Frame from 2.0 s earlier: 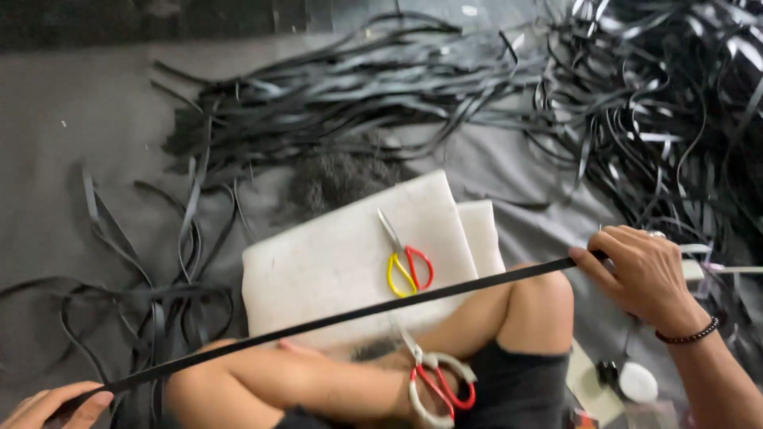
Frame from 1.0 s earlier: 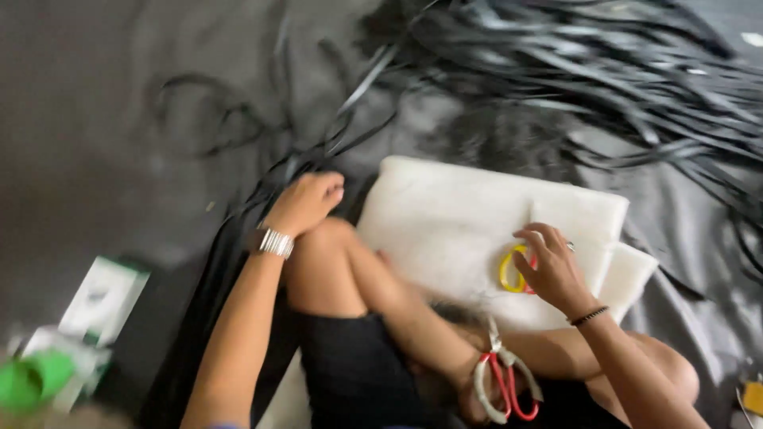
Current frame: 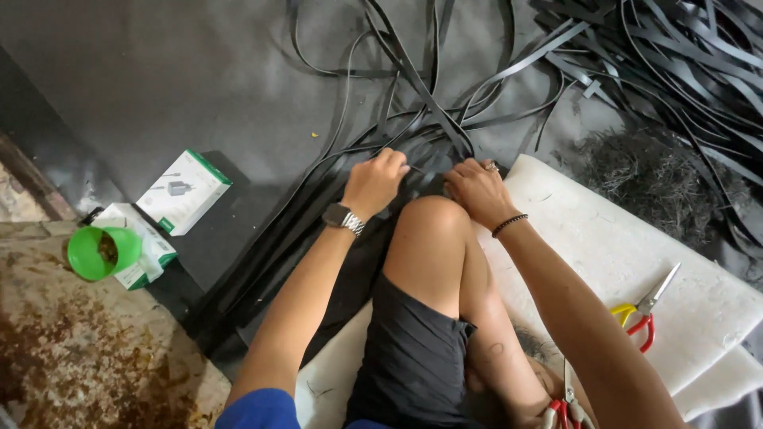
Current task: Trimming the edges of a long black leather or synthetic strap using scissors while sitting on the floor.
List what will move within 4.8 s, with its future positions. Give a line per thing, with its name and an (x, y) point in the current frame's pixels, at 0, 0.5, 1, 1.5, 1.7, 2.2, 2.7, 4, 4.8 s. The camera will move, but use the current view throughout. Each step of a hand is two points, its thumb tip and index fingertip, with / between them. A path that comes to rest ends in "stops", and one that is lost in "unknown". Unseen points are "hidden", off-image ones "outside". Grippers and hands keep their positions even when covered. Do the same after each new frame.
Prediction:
long black strap: (427, 170) (476, 147) (462, 174) (539, 343) (541, 378) (593, 406) (583, 403) outside (529, 274)
left hand: (406, 167)/(398, 163) (337, 189)/(326, 189) (275, 245)/(271, 259) (506, 305)/(535, 300) (501, 291)/(509, 290) (531, 256)/(521, 251) (541, 258)/(527, 229) (482, 367)/(477, 347) (528, 395)/(523, 357)
right hand: (447, 182)/(453, 181) (600, 110)/(600, 114) (716, 103)/(692, 105) (534, 408)/(534, 385) outside outside outside outside (665, 267)/(696, 239)

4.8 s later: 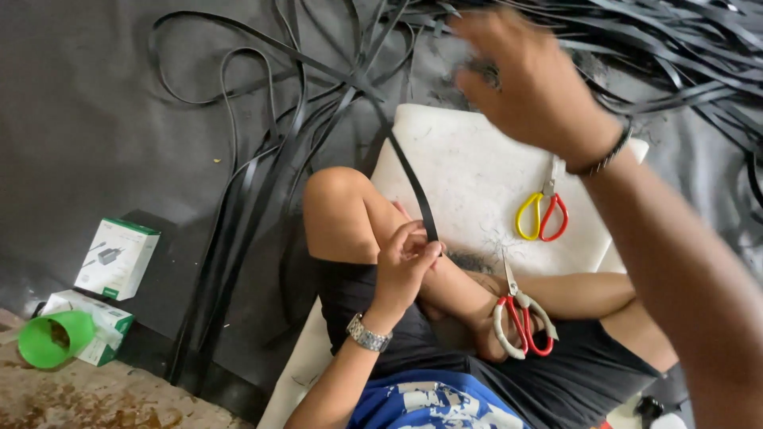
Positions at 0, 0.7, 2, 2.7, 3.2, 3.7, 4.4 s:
long black strap: (399, 153) (419, 147) (440, 179) (429, 186) (434, 187) stops
red and white handled scissors: (517, 306) (517, 306) (517, 306) (511, 334) stops
left hand: (441, 248)/(432, 224) (465, 273)/(455, 251) (486, 302)/(471, 261) (475, 291)/(455, 257) (479, 293)/(459, 259) (478, 292)/(460, 256) (480, 300)/(464, 263)
right hand: (465, 83)/(467, 48) (538, 222)/(552, 203) (494, 309)/(508, 278) (493, 336)/(505, 308) (492, 337)/(503, 311) (498, 333)/(509, 319) (496, 335)/(505, 319)

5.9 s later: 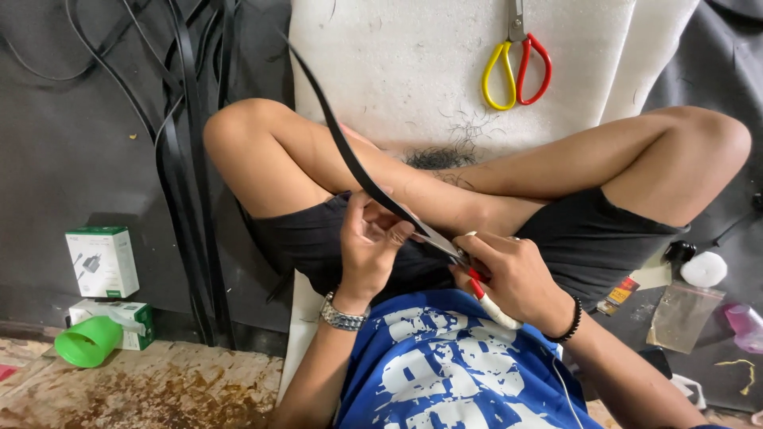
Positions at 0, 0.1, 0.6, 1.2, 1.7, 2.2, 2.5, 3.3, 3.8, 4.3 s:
long black strap: (331, 123) (339, 120) (340, 121) (355, 122) (366, 132) (356, 130) (338, 131) (363, 134) (373, 140) (382, 142)
red and white handled scissors: (466, 267) (467, 267) (467, 265) (468, 266) (489, 260) (495, 262) (476, 275) (469, 263) stops
left hand: (411, 222)/(389, 187) (416, 224)/(394, 190) (419, 230)/(400, 196) (431, 238)/(413, 203) (436, 236)/(418, 197) (397, 205)/(381, 172) (398, 206)/(375, 176) (425, 221)/(407, 203) (427, 225)/(410, 205) (434, 230)/(417, 209)
right hand: (458, 268)/(456, 249) (457, 267)/(455, 247) (457, 269)/(460, 248) (461, 270)/(460, 250) (463, 257)/(479, 268) (462, 256)/(476, 276) (464, 273)/(465, 258) (461, 267)/(480, 259) stops

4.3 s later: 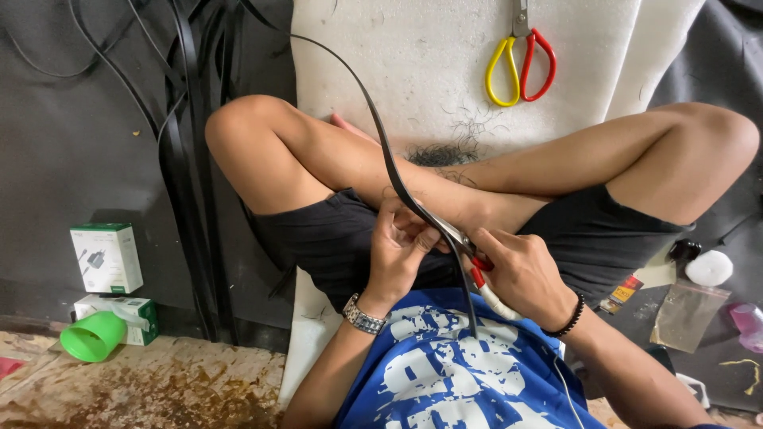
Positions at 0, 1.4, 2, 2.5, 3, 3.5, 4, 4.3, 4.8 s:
long black strap: (384, 141) (367, 138) (371, 142) (373, 141) (385, 149) (386, 156) (385, 163) (400, 172) (408, 174)
red and white handled scissors: (472, 259) (474, 258) (473, 255) (470, 247) (504, 262) (491, 262) (484, 257) stops
left hand: (436, 229)/(419, 208) (420, 211)/(408, 202) (424, 216)/(411, 207) (424, 213)/(413, 206) (415, 189)/(407, 172) (422, 206)/(410, 195) (427, 210)/(416, 200) (436, 219)/(425, 210) (443, 226)/(432, 213)
right hand: (472, 259)/(480, 255) (467, 259)/(483, 258) (468, 248)/(475, 245) (463, 243)/(472, 236) (480, 254)/(488, 252) (477, 263)/(489, 251) (478, 259)/(486, 249) stops

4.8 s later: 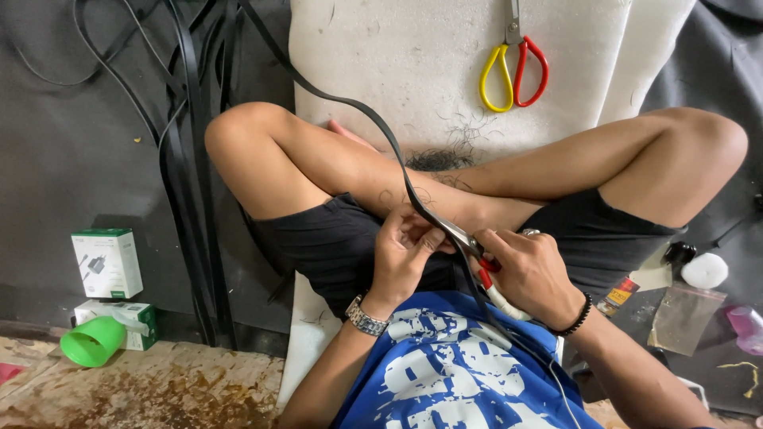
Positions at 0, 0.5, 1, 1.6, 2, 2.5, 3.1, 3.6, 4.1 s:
long black strap: (407, 179) (401, 176) (405, 185) (405, 188) (391, 183) (434, 200) (394, 189) (403, 192) (403, 190)
red and white handled scissors: (480, 259) (482, 261) (478, 258) (483, 256) (493, 274) (489, 267) (482, 268) (479, 263) (483, 270)
left hand: (441, 229)/(430, 217) (414, 206)/(411, 195) (426, 217)/(422, 210) (424, 219)/(421, 211) (397, 195)/(394, 186) (448, 232)/(444, 222) (422, 216)/(414, 211) (429, 219)/(421, 213) (420, 213)/(417, 204)
right hand: (480, 257)/(485, 253) (474, 266)/(484, 262) (470, 262)/(483, 255) (469, 256)/(480, 251) (472, 269)/(477, 256) (473, 261)/(475, 250) (470, 270)/(479, 253) (469, 264)/(482, 258) (469, 274)/(486, 271)

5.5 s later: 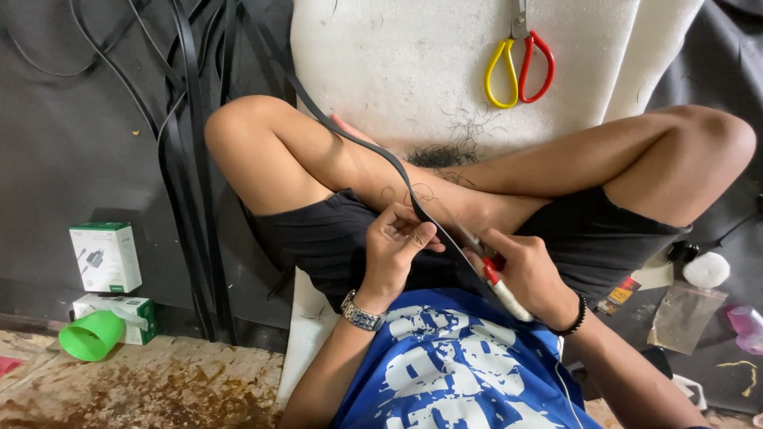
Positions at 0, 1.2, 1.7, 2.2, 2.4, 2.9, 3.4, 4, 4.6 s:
long black strap: (412, 197) (410, 199) (413, 199) (418, 203) (422, 204) (388, 187) (395, 192) (400, 196) (402, 192)
red and white handled scissors: (486, 263) (473, 264) (474, 260) (480, 261) (495, 259) (502, 266) (473, 262) (475, 261) (485, 266)
left hand: (434, 226)/(426, 226) (426, 216)/(419, 212) (430, 220)/(427, 218) (432, 222)/(427, 219) (435, 222)/(430, 216) (405, 199)/(402, 190) (423, 212)/(416, 207) (435, 222)/(429, 217) (412, 206)/(408, 199)
right hand: (472, 259)/(489, 261) (461, 263)/(480, 259) (472, 263)/(486, 261) (469, 262)/(487, 262) (464, 258)/(485, 274) (474, 265)/(486, 269) (462, 263)/(484, 264) (464, 258)/(488, 262) (459, 266)/(474, 270)

